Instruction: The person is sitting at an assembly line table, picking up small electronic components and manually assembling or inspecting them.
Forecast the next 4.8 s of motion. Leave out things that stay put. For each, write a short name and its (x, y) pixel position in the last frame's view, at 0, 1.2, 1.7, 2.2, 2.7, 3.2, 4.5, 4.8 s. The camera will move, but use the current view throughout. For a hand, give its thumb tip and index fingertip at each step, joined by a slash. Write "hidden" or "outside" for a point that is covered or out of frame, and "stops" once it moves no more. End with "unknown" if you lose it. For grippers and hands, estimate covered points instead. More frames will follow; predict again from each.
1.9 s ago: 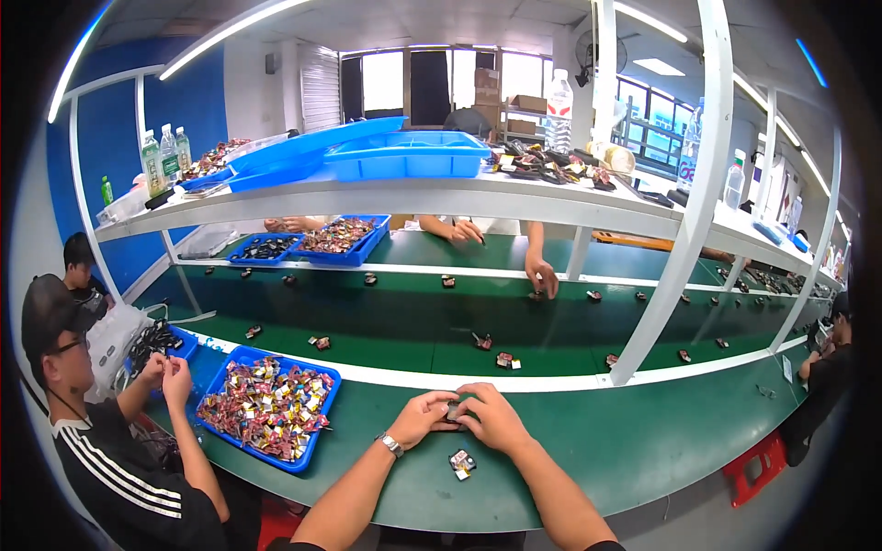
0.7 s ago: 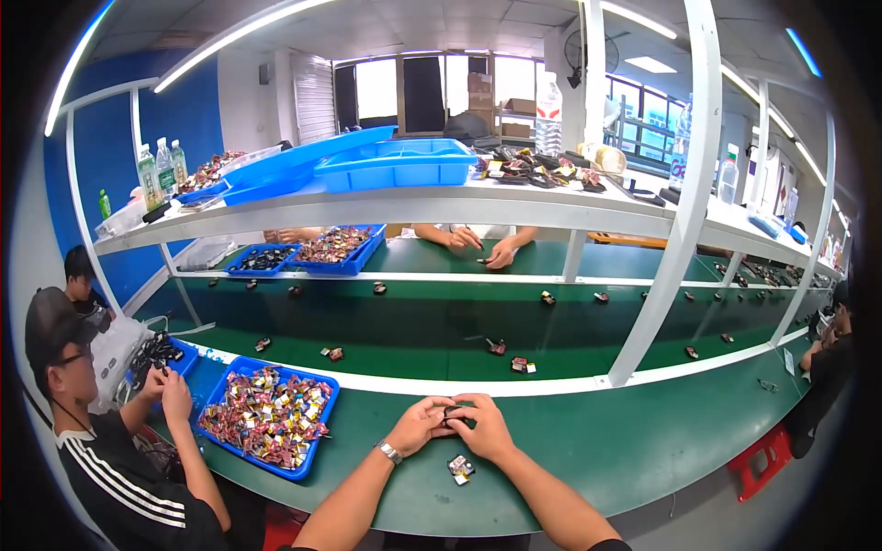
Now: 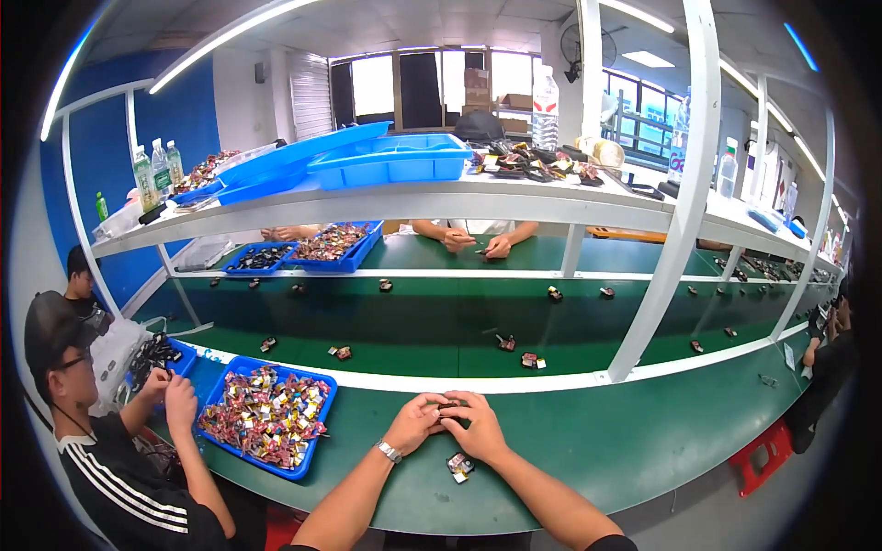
small black electronic module with circuit board: (446, 410) (464, 406) (508, 407) (508, 405) (508, 409) (464, 407) (520, 356) (520, 356)
small black electronic module with circuit board: (506, 343) (506, 343) (506, 343) (506, 343) (506, 343) (506, 343) (558, 331) (454, 404)
left hand: (440, 411)/(445, 403) (442, 406)/(449, 398) (432, 404)/(434, 395) (430, 403)/(432, 395) (432, 403)/(435, 398) (439, 411)/(442, 401) (437, 409)/(440, 400) (429, 396)/(442, 401)
right hand: (445, 421)/(442, 413) (457, 413)/(457, 405) (443, 412)/(445, 408) (444, 412)/(446, 406) (448, 407)/(451, 399) (448, 410)/(452, 401) (551, 350)/(556, 329) (467, 419)/(454, 381)

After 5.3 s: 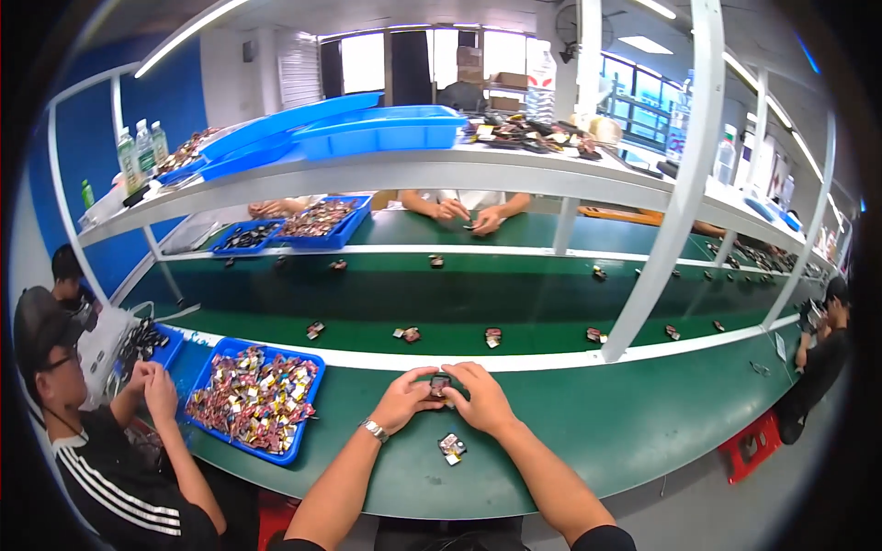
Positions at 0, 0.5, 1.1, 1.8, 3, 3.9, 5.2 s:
right hand: (450, 392)/(445, 368) (445, 402)/(439, 391) (441, 404)/(439, 398) (438, 402)/(436, 396) (435, 400)/(432, 393) (437, 399)/(432, 390) (435, 394)/(433, 386)

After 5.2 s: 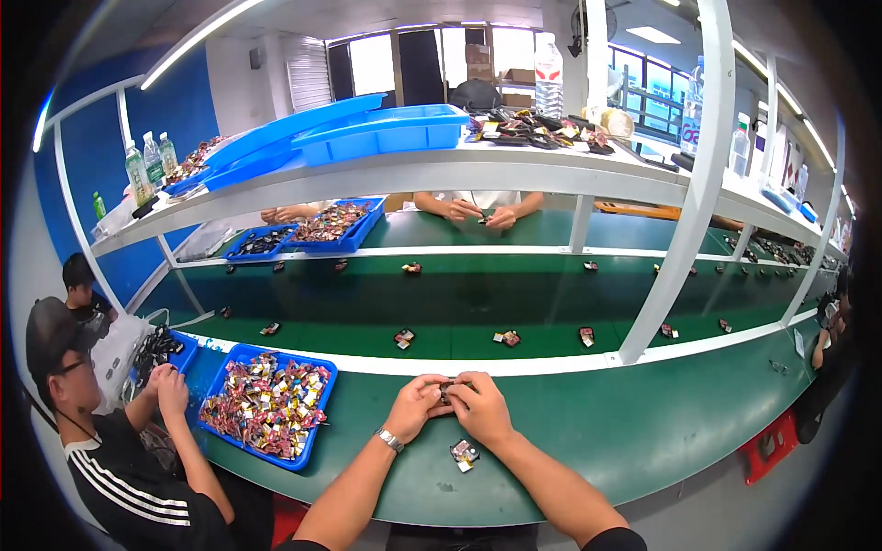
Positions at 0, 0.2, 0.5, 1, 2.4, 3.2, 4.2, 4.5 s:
small black electronic module with circuit board: (445, 394) (441, 394) (440, 398) (454, 397) (565, 337) stops
small black electronic module with circuit board: (509, 337) (509, 337) (509, 337) (509, 337) (547, 334) (496, 403) (501, 397) (483, 395)
right hand: (452, 398)/(450, 390) (451, 398)/(451, 391) (450, 397)/(448, 390) (446, 402)/(446, 394) (539, 345)/(554, 326) (452, 398)/(450, 380) (451, 399)/(450, 390) (447, 397)/(443, 387)

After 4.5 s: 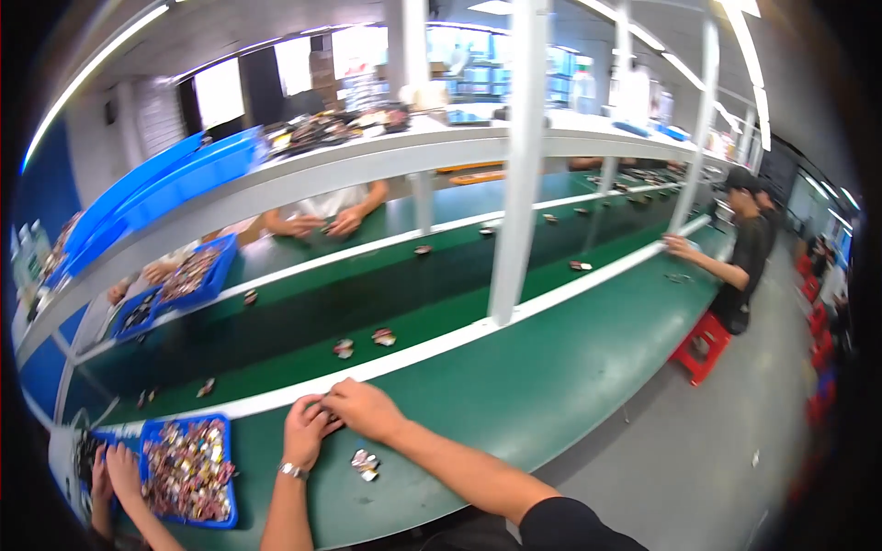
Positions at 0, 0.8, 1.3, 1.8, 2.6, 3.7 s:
small black electronic module with circuit board: (327, 409) (340, 406) stops
right hand: (337, 412)/(330, 403) (351, 412)/(350, 405) (349, 415)/(348, 410) (349, 418)/(349, 414) (350, 415)/(345, 409) (347, 417)/(342, 410)

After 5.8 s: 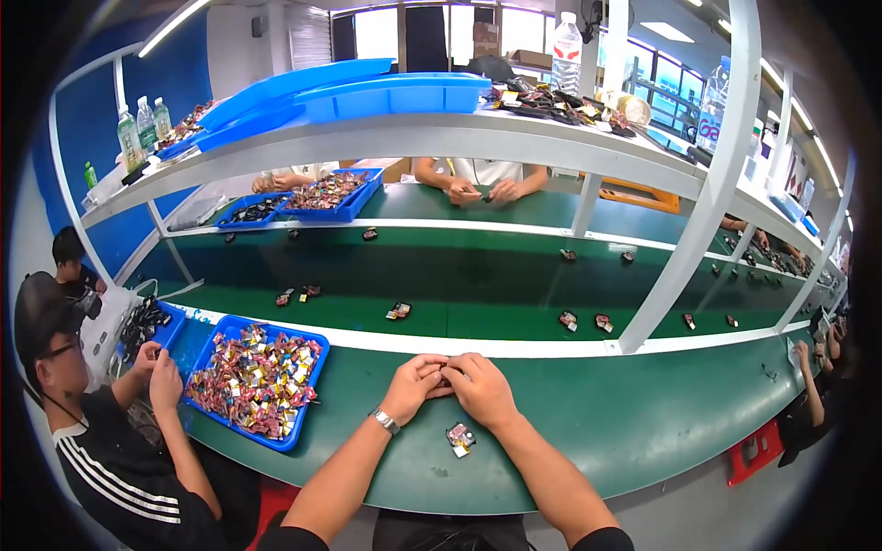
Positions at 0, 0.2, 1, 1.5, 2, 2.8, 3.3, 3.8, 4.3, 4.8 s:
small black electronic module with circuit board: (445, 375) (447, 378) (479, 372) (464, 373) (451, 374) (543, 314) (554, 324) stops
small black electronic module with circuit board: (568, 320) (568, 320) (568, 320) (568, 320) (568, 320) (568, 320) (517, 350) (466, 377) (447, 382) (447, 374)
right hand: (455, 381)/(449, 372) (457, 384)/(449, 375) (454, 383)/(450, 375) (451, 382)/(448, 376) (455, 378)/(448, 370) (516, 318)/(522, 317) (602, 318)/(606, 314) (469, 390)/(463, 344) (459, 381)/(460, 367) (458, 376)/(464, 367)

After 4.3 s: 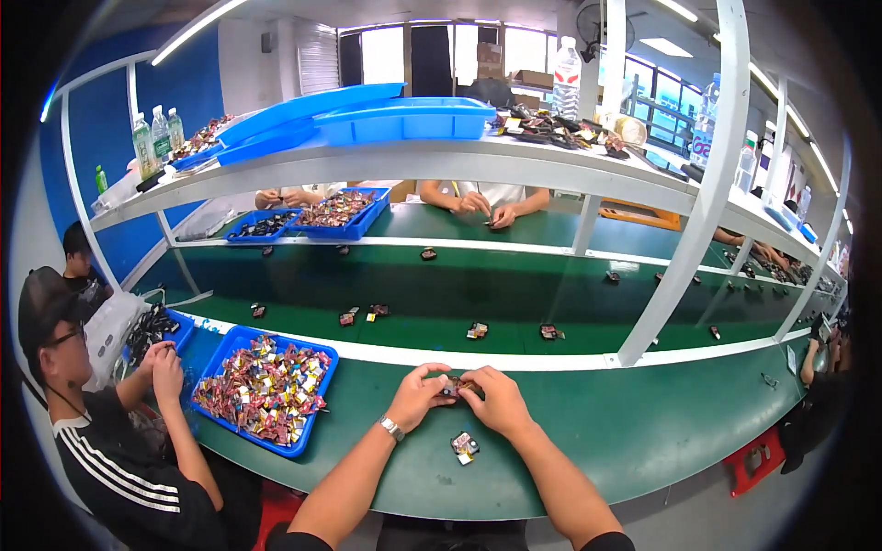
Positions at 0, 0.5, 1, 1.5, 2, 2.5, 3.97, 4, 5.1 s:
small black electronic module with circuit board: (453, 388) (454, 381) (461, 389) (460, 383) (458, 383) (467, 386) (472, 382) (471, 380) (459, 389)
left hand: (444, 378)/(450, 370) (445, 382)/(447, 370) (447, 389)/(454, 373) (452, 397)/(459, 375) (448, 393)/(455, 372) (450, 398)/(457, 377) (444, 388)/(448, 378) stops

